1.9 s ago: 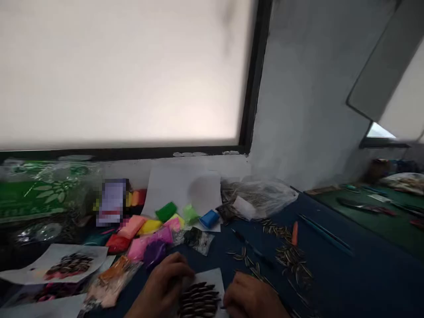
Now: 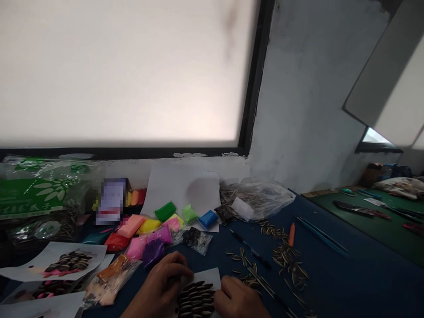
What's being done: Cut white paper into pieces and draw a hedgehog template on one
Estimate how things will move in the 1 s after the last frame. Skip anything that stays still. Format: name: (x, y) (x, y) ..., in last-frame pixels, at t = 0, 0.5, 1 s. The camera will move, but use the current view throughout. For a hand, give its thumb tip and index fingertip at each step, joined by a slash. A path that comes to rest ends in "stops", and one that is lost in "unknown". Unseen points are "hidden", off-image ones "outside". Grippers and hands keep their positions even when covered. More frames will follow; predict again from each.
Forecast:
left hand: (178, 280)/(194, 283) (180, 276)/(193, 281) (171, 260)/(180, 258)
right hand: (217, 301)/(222, 309) (231, 303)/(221, 306) (243, 284)/(227, 281)

